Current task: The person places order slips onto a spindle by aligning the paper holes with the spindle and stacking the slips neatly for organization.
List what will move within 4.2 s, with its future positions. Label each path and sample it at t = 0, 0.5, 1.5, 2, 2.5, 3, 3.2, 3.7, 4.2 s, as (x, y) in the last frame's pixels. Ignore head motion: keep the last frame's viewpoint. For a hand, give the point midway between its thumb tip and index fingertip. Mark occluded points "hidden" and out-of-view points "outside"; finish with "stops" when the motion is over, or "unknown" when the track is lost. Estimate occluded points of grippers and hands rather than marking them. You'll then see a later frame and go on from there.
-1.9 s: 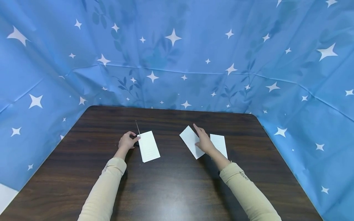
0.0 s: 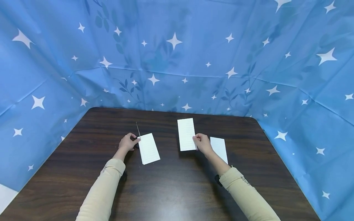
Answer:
white paper order slip: (187, 134) (179, 135) (165, 132) (156, 131) (147, 130) stops
left hand: (140, 139) (139, 138) (136, 134) (135, 128) (136, 121) (139, 120) stops
right hand: (196, 139) (188, 138) (175, 135) (166, 134) (157, 133) stops

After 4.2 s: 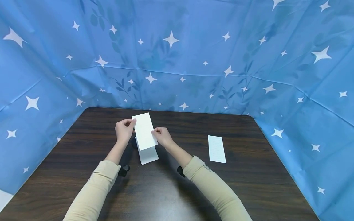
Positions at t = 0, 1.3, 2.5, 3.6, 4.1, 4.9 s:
white paper order slip: (145, 131) (144, 131) (144, 133) (146, 144) (146, 147) (147, 148)
left hand: (137, 120) (136, 119) (135, 122) (138, 134) (138, 137) (138, 139)
right hand: (154, 134) (154, 134) (153, 137) (156, 148) (157, 151) (159, 152)

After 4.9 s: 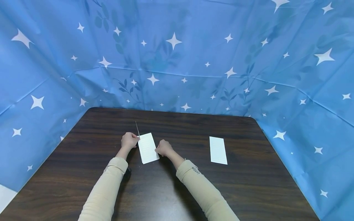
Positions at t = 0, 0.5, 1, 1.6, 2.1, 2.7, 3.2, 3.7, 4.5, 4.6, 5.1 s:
right hand: (161, 152) (159, 152) (160, 152) (160, 150) (165, 152) (182, 149) (198, 147) (211, 141) (222, 146) stops

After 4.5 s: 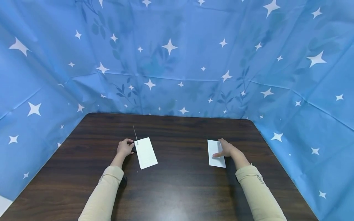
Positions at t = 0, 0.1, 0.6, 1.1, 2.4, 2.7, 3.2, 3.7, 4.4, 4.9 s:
white paper order slip: (216, 153) (216, 153) (215, 153) (214, 152) (210, 143) (206, 145) (197, 144) (186, 140) (166, 134) (154, 135)
left hand: (135, 144) (135, 144) (135, 144) (135, 144) (135, 143) (135, 143) (134, 143) (134, 143) (129, 140) (128, 132)
right hand: (220, 149) (220, 150) (219, 150) (215, 149) (221, 144) (213, 147) (208, 149) (195, 145) (176, 138) (164, 140)

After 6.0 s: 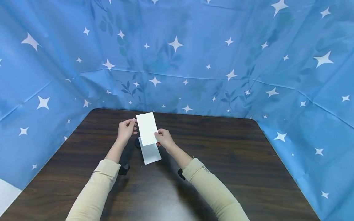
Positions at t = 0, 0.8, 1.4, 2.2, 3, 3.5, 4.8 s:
white paper order slip: (148, 129) (146, 131) (146, 130) (146, 130) (147, 135) (148, 140) (148, 147)
left hand: (137, 119) (140, 120) (140, 120) (140, 119) (140, 125) (141, 129) (141, 136)
right hand: (157, 135) (155, 137) (155, 135) (156, 135) (157, 143) (156, 144) (160, 153)

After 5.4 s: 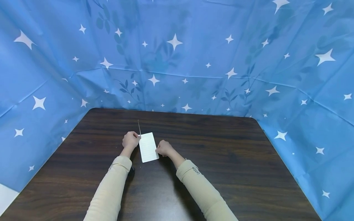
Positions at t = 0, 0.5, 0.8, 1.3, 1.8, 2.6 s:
left hand: (140, 138) (140, 139) (140, 139) (140, 138) (135, 136) (129, 132)
right hand: (161, 152) (161, 153) (159, 153) (159, 153) (169, 146) (198, 136)

